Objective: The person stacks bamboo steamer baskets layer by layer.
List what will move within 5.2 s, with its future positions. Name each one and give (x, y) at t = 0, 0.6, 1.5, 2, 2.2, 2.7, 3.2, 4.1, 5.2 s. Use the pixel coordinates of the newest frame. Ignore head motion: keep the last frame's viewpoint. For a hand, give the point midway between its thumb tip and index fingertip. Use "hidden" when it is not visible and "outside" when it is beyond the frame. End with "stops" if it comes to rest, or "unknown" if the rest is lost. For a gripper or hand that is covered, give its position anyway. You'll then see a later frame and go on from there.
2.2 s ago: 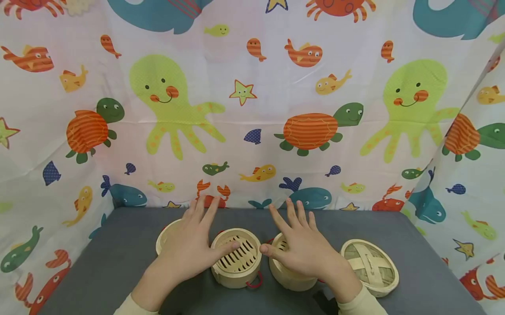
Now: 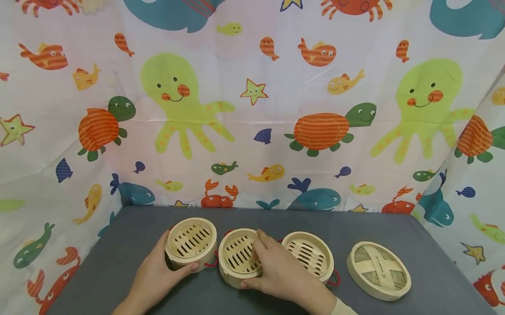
bamboo steamer basket with red handles: (242, 257) (242, 256) (232, 229) (213, 227) (208, 228) (196, 228) (191, 231) stops
right hand: (250, 271) (251, 270) (240, 243) (221, 241) (216, 242) (204, 241) (199, 242) (199, 244) (203, 227)

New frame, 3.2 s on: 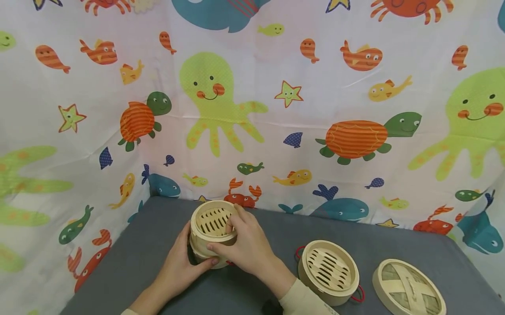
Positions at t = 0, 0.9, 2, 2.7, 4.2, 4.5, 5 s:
right hand: (223, 240) (221, 242) (227, 225) (250, 237) (331, 260) stops

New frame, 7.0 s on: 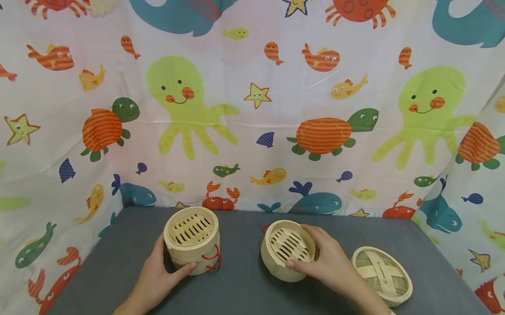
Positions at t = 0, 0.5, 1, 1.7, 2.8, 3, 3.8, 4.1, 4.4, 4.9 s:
bamboo steamer basket with red handles: (288, 250) (260, 232) (241, 223) (218, 223) (191, 221) stops
right hand: (293, 240) (266, 223) (247, 215) (223, 214) (198, 208) (196, 208) (195, 208) (197, 207) (199, 206) (210, 203)

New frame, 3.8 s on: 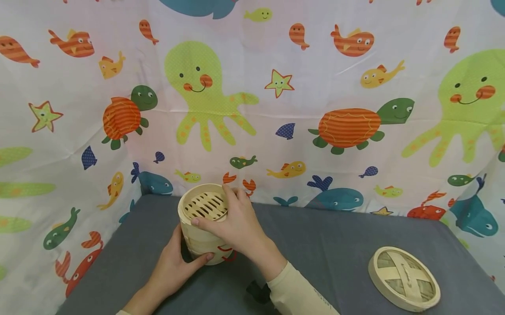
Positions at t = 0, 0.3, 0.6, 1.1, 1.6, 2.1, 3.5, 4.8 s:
right hand: (212, 199) (214, 198) (216, 198) (227, 195) (236, 203) (248, 206) (308, 228) (390, 265)

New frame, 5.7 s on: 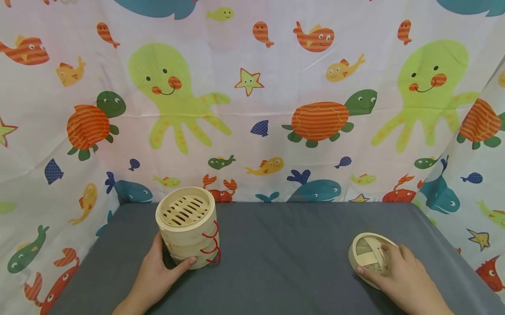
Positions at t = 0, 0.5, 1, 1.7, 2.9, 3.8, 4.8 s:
woven bamboo steamer lid: (378, 260) (377, 260) (378, 260) (376, 253) (339, 224) (293, 211) (233, 204)
right hand: (370, 255) (370, 259) (373, 261) (370, 251) (335, 224) (291, 212) (232, 206)

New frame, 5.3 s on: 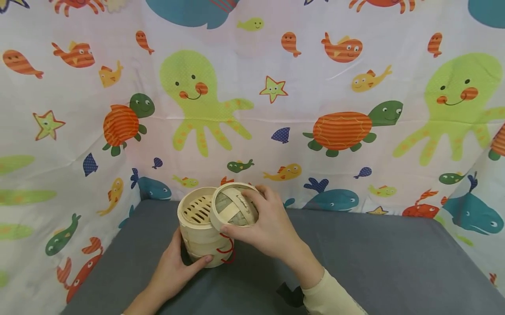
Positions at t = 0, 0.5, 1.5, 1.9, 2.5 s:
woven bamboo steamer lid: (236, 208) (222, 205) (204, 200) stops
right hand: (232, 209) (218, 206) (199, 204) stops

